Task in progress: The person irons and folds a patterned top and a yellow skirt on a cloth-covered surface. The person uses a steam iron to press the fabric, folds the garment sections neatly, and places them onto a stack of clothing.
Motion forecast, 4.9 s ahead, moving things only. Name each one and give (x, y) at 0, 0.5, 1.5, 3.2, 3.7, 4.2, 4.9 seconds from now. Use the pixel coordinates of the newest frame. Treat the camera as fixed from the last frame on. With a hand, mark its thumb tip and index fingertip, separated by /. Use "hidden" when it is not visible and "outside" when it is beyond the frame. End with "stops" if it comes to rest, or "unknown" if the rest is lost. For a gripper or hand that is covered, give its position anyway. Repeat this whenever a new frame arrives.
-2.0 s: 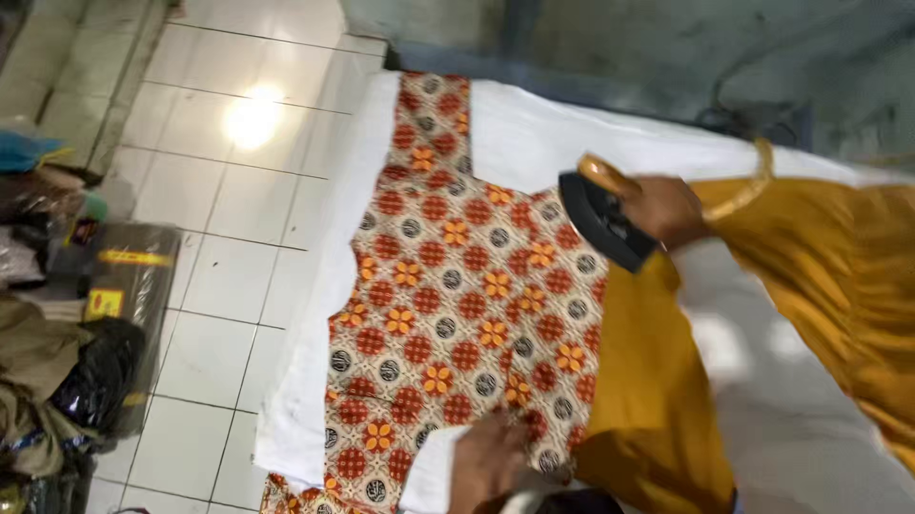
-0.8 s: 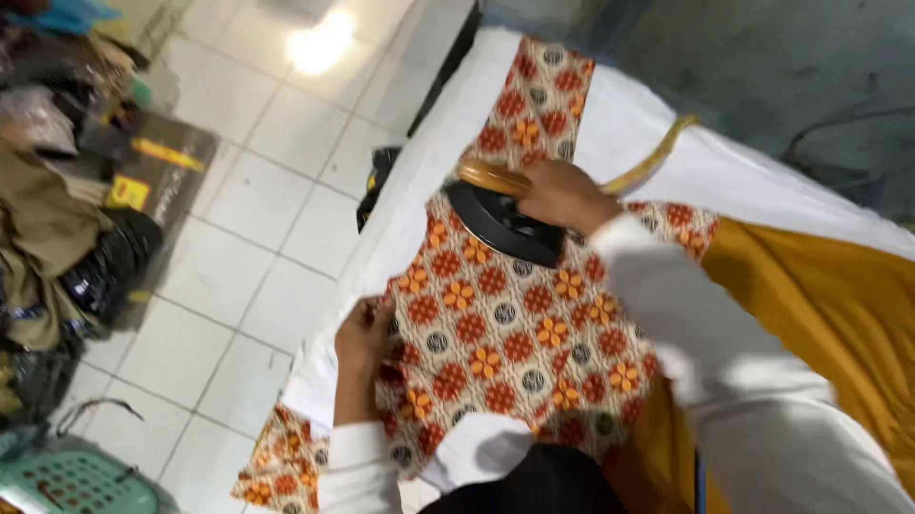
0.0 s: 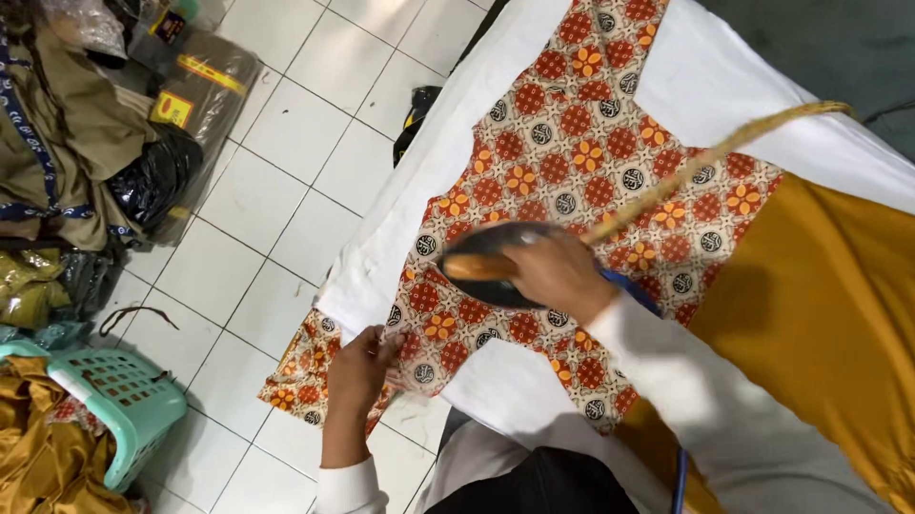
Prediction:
black steam iron with wooden handle: (500, 264) (548, 303) (757, 248) outside outside stops
dress with patterned top and yellow skirt: (722, 307) (737, 313) (726, 322) (726, 322) (726, 322) (726, 322) (662, 325)
left hand: (405, 338)/(393, 342) (404, 337)/(383, 349) (493, 251)/(457, 211) unknown
right hand: (496, 266)/(490, 248) (566, 319)/(549, 297) (798, 259)/(801, 253) outside outside outside outside

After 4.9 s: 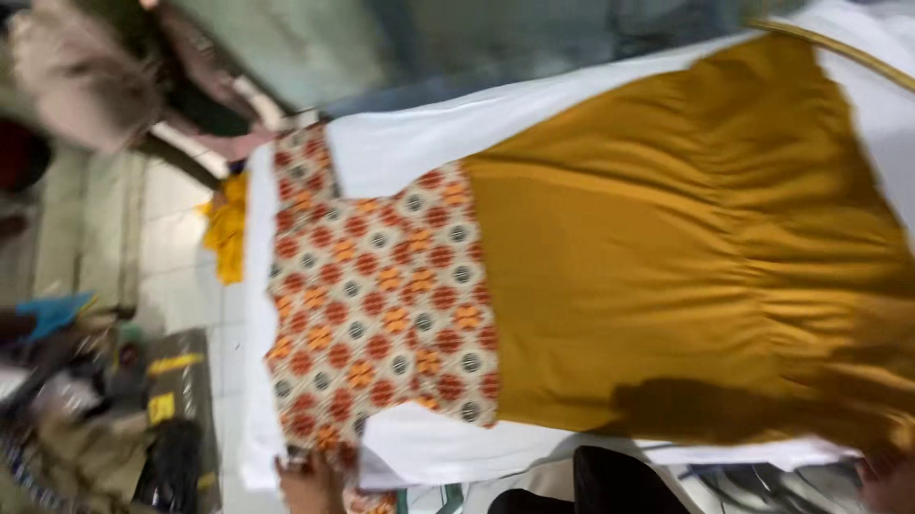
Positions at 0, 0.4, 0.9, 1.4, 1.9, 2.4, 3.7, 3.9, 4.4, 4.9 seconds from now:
dress with patterned top and yellow skirt: (550, 286) (554, 273) (555, 278) (546, 246) (535, 241) (535, 236) (437, 239) (460, 244) (460, 243) (509, 235)
left hand: (317, 445)/(277, 459) (306, 455)/(292, 463) (306, 443)/(320, 453) unknown

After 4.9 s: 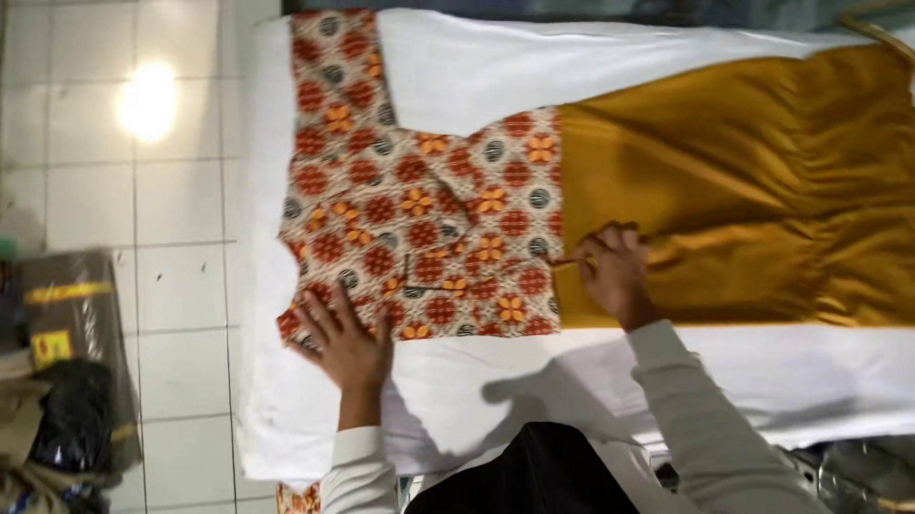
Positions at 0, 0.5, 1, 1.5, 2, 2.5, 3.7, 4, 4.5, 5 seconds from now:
dress with patterned top and yellow skirt: (608, 214) (638, 217) (654, 229) (694, 214) (700, 204) (642, 201) (604, 206) (578, 204) (574, 209) (619, 206)
left hand: (388, 308)/(337, 281) (475, 311)/(449, 270) (489, 308)/(468, 271) (575, 266)/(570, 244) (556, 258)/(540, 242) (693, 294)/(685, 238) (394, 289)/(347, 259) (384, 284)/(348, 257) (332, 285)/(315, 270) (334, 303)/(325, 283)
right hand: (577, 266)/(579, 260) (543, 327)/(560, 322) (659, 307)/(650, 302) (899, 250)/(898, 195) (905, 198)/(902, 175) (905, 303)/outside (480, 263)/(472, 259) (427, 238)/(414, 218) (479, 109)/(483, 107) (565, 299)/(541, 281)

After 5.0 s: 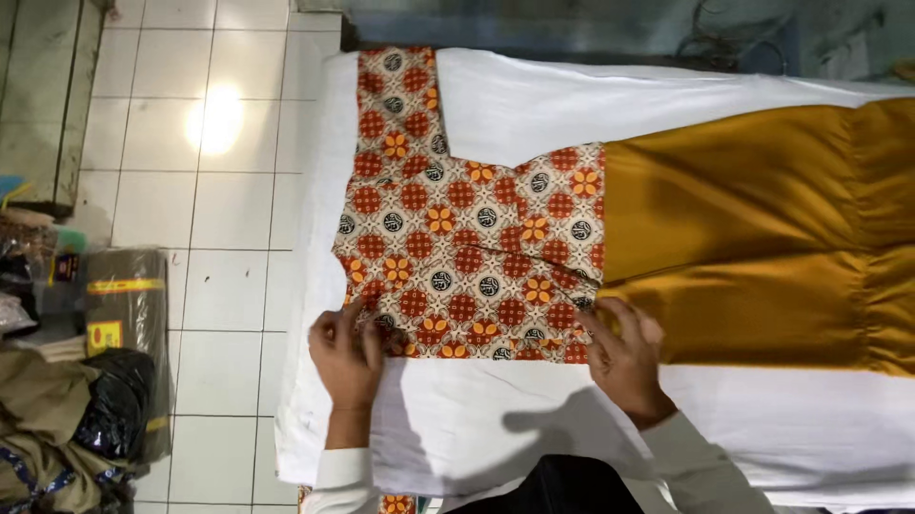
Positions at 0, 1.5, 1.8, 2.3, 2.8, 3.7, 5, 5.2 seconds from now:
dress with patterned top and yellow skirt: (658, 250) (643, 292) (638, 281) (615, 269) (656, 282) (657, 277) (730, 303) (679, 302)
left hand: (370, 323)/(364, 303) (334, 232)/(344, 223) (340, 232)/(348, 221) (333, 223)/(354, 223) (400, 234)/(376, 204) (694, 320)/(699, 290) (623, 252)/(603, 235) (654, 290)/(623, 236)
right hand: (597, 337)/(574, 318) (749, 335)/(737, 290) (648, 225)/(636, 206) (427, 239)/(426, 240) (511, 265)/(513, 222) (820, 187)/(847, 192) outside outside

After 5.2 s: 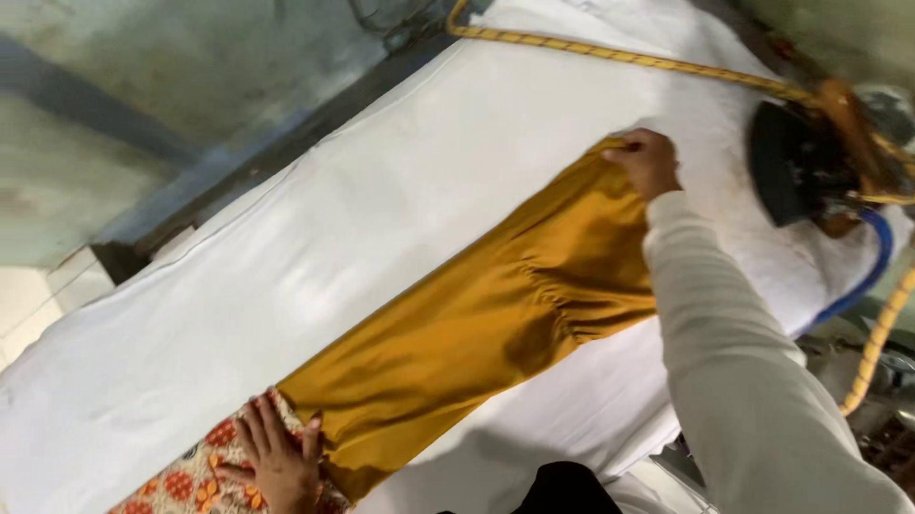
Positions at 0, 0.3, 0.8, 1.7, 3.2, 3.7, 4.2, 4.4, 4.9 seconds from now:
dress with patterned top and yellow skirt: (393, 378) (410, 367) (410, 367) (404, 390) (389, 396) (389, 396) (389, 396) (389, 396) (328, 436)
left hand: (323, 424)/(265, 396) (340, 437)/(267, 401) (430, 398)/(376, 358) (520, 391)/(500, 353) (519, 387)/(506, 346) (501, 379)/(475, 338) (483, 375)/(456, 336) (417, 472)/(395, 440) outside
right hand: (598, 155)/(613, 146) (556, 182)/(562, 164) (691, 261)/(713, 260) (685, 259)/(687, 259) (641, 225)/(654, 191) (612, 244)/(627, 203) (599, 227)/(608, 188) (594, 228)/(585, 205) outside

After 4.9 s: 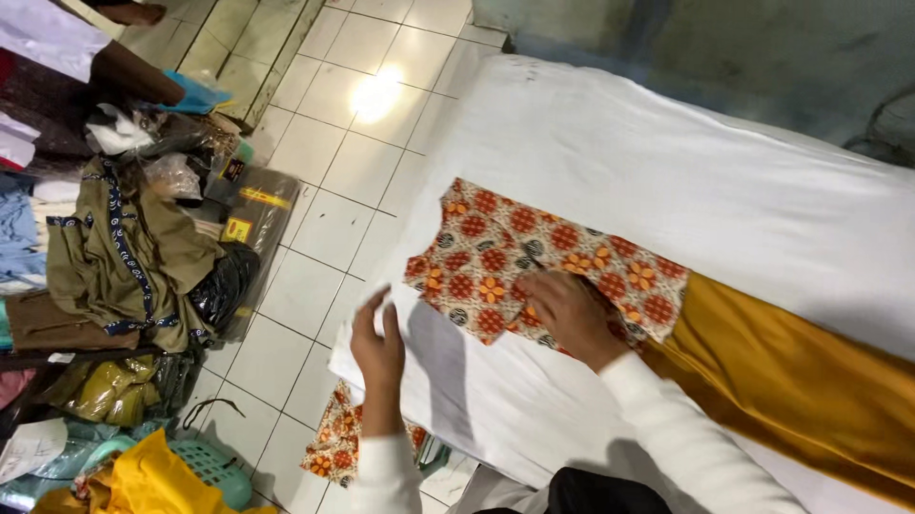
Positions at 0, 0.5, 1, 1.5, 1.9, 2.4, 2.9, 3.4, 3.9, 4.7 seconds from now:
dress with patterned top and yellow skirt: (722, 343) (717, 355) (734, 362) (735, 368) (735, 368) (727, 364) (789, 386) (712, 359) (727, 360) (723, 364)
left hand: (394, 304)/(390, 290) (477, 199)/(475, 199) (483, 220)/(474, 211) (536, 277)/(511, 226) (642, 305)/(630, 253) outside outside outside outside outside
right hand: (533, 304)/(524, 286) (544, 321)/(557, 294) (661, 300)/(694, 278) (628, 327)/(650, 294) outside outside outside outside outside outside

